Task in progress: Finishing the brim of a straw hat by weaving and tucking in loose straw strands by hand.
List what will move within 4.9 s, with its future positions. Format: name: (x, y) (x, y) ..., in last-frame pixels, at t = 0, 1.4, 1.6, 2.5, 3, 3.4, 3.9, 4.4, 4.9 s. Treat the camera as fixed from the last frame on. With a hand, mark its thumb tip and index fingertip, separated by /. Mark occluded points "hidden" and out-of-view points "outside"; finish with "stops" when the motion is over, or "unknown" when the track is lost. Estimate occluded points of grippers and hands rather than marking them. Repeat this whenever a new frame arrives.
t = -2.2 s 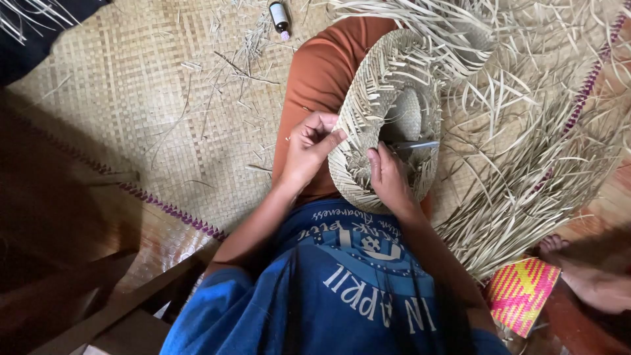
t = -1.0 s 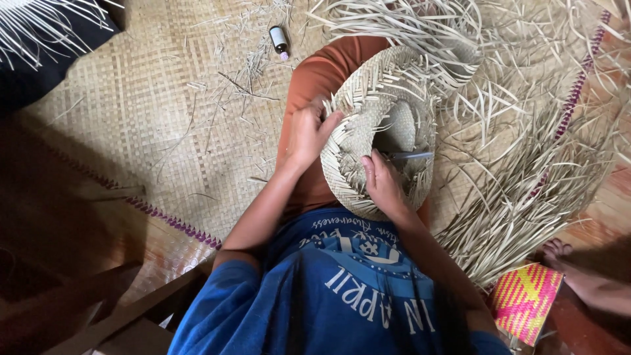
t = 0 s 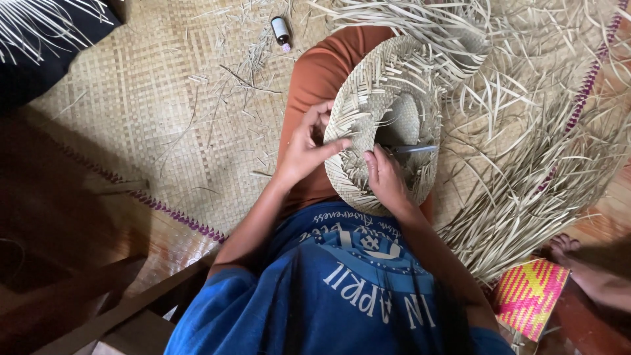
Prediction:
woven straw hat: (384, 124) (382, 123) (382, 123) (382, 127) (397, 83) (382, 98) (390, 109) (392, 115) (388, 83)
black-handled scissors: (403, 149) (404, 147) (404, 147) (403, 149) (418, 104) (399, 108) (401, 125) (402, 129) (404, 92)
left hand: (354, 146)/(338, 102) (360, 76)/(360, 58) (360, 81)/(360, 61) (369, 66)/(366, 55) (336, 89)/(324, 101) (317, 131)/(315, 120) (311, 116)/(314, 101) (315, 108)/(318, 96) (307, 110)/(303, 102)
right hand: (363, 155)/(365, 152) (362, 150)/(366, 144) (362, 150)/(367, 148) (361, 153)/(363, 144) (387, 142)/(394, 143) (360, 154)/(365, 140) (358, 154)/(358, 149) (357, 159)/(355, 152) (414, 153)/(459, 136)

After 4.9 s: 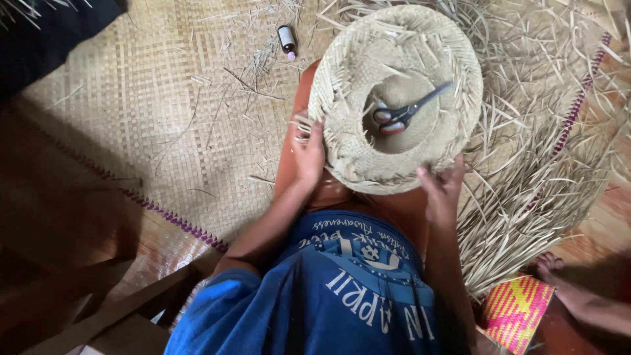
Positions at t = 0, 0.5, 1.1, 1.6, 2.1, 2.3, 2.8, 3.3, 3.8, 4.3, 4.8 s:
woven straw hat: (395, 100) (394, 110) (392, 119) (392, 124) (394, 130) (394, 131) (395, 133) (395, 133) (394, 133) (393, 135) (395, 139)
black-handled scissors: (410, 109) (410, 117) (409, 119) (409, 129) (411, 136) (411, 137) (412, 143) (414, 148) stops
left hand: (317, 120)/(313, 112) (324, 116)/(324, 105) (334, 141)/(334, 134) (333, 135)/(331, 136) (332, 128)/(333, 127) (332, 125)/(330, 133) (342, 119)/(341, 117) (347, 109)/(355, 98) (360, 101)/(372, 77) (364, 94)/(376, 72) (361, 98)/(384, 72)
right hand: (417, 167)/(459, 155) (425, 169)/(465, 154) (393, 146)/(403, 132) (368, 145)/(369, 153) (364, 149)/(368, 159) (366, 150)/(369, 160) (365, 154)/(369, 161) (365, 154)/(368, 161) (366, 157)/(369, 160) (366, 162)/(368, 162) (365, 163)/(366, 164)

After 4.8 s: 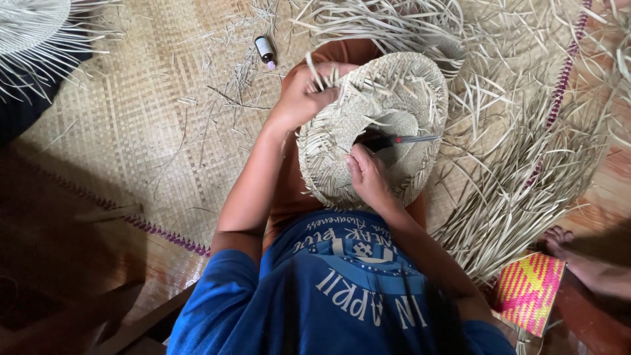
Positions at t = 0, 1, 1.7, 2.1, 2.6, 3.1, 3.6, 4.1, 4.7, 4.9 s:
woven straw hat: (375, 132) (366, 111) (367, 117) (371, 119) (368, 120) (371, 120) (371, 119) (367, 122) stops
black-handled scissors: (397, 140) (387, 96) (397, 134) (408, 133) (399, 132) (399, 131) (410, 129) (403, 137) stops
left hand: (336, 97)/(353, 68) (320, 128)/(311, 117) (321, 120)/(321, 123) (334, 131)/(329, 127) (337, 141)/(332, 131) (335, 141)/(335, 134) (336, 134)/(334, 116) (333, 120)/(330, 109) (332, 117)/(327, 105) (327, 121)/(327, 104)
right hand: (350, 159)/(352, 160) (374, 152)/(371, 149) (366, 160)/(369, 156) (339, 144)/(348, 128) (342, 141)/(342, 138) (343, 143)/(342, 140) (358, 134)/(355, 134) (352, 139)/(359, 118) (349, 145)/(355, 124) (346, 148)/(355, 125)

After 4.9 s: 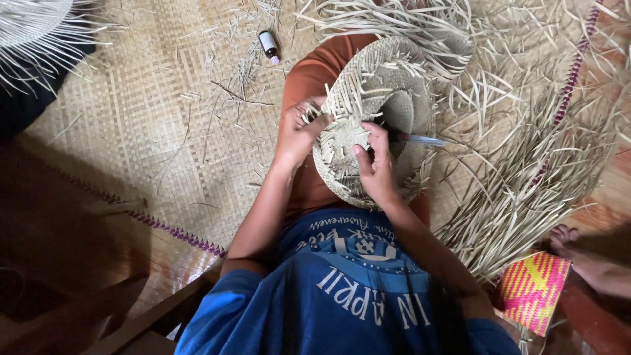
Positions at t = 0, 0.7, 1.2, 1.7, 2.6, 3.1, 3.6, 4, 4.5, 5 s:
black-handled scissors: (406, 137) (407, 136) (409, 139) (412, 141) (411, 145) (407, 150) (408, 150) (407, 150) (404, 150) (402, 148)
left hand: (331, 117)/(331, 100) (332, 111)/(331, 98) (343, 116)/(335, 96) (345, 125)/(339, 107) (338, 124)/(332, 128) (338, 112)/(328, 128) (333, 119)/(338, 110) (336, 107)/(338, 93) (346, 90)/(332, 99) (336, 95)/(347, 72)
right hand: (351, 145)/(360, 121) (351, 143)/(361, 121) (355, 143)/(363, 121) (347, 125)/(352, 125) (361, 140)/(370, 124) (360, 144)/(363, 144) (356, 147)/(359, 146) stops

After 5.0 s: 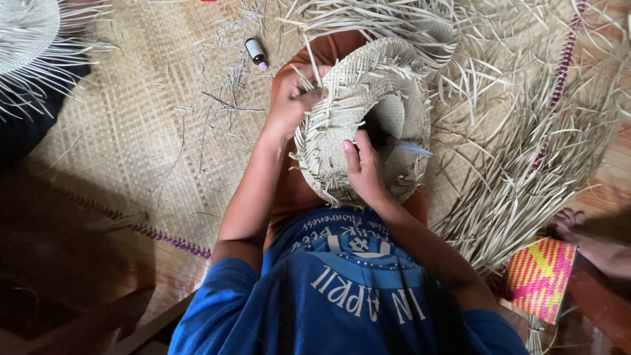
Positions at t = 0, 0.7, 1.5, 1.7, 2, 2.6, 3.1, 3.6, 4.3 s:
woven straw hat: (365, 123) (365, 123) (365, 100) (364, 108) (364, 117) (368, 116) (368, 116) stops
black-handled scissors: (393, 143) (393, 143) (392, 91) (389, 105) (387, 120) (389, 125) (390, 124) (393, 124) (395, 117)
left hand: (324, 95)/(332, 71) (331, 87)/(335, 61) (315, 112)/(305, 104) (314, 140)/(309, 138) (317, 134)/(314, 120) (322, 114)/(318, 111) (318, 112)/(315, 111) (316, 123)/(316, 107) (329, 134)/(321, 114)
right hand: (347, 145)/(349, 145) (347, 145)/(350, 143) (371, 134)/(372, 137) (368, 155)/(363, 145) (364, 163)/(364, 151) (365, 160)/(367, 157) (364, 162)/(365, 158) (362, 163)/(364, 160) (334, 142)/(345, 138)

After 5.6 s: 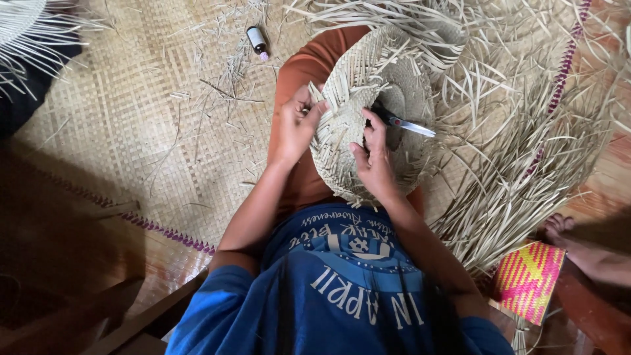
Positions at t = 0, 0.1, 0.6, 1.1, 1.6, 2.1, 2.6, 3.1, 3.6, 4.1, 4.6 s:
black-handled scissors: (397, 122) (398, 122) (398, 122) (397, 122) (397, 122) (402, 92) (405, 108) (404, 111) (409, 108) (408, 106) (403, 110)
left hand: (325, 104)/(322, 102) (326, 101)/(321, 103) (332, 102)/(328, 91) (332, 85)/(312, 73) (349, 70)/(345, 60) (324, 128)/(316, 116) (326, 115)/(323, 96) (324, 103)/(323, 108) (338, 126)/(336, 106) (345, 115)/(339, 100) (325, 107)/(326, 83)
right hand: (351, 139)/(364, 104) (352, 140)/(364, 106) (350, 144)/(358, 110) (349, 142)/(359, 106) (355, 145)/(364, 112) (361, 147)/(365, 115) (355, 158)/(362, 156) (358, 159)/(365, 139) (345, 137)/(355, 138) (373, 126)/(366, 123) (339, 150)/(352, 140)

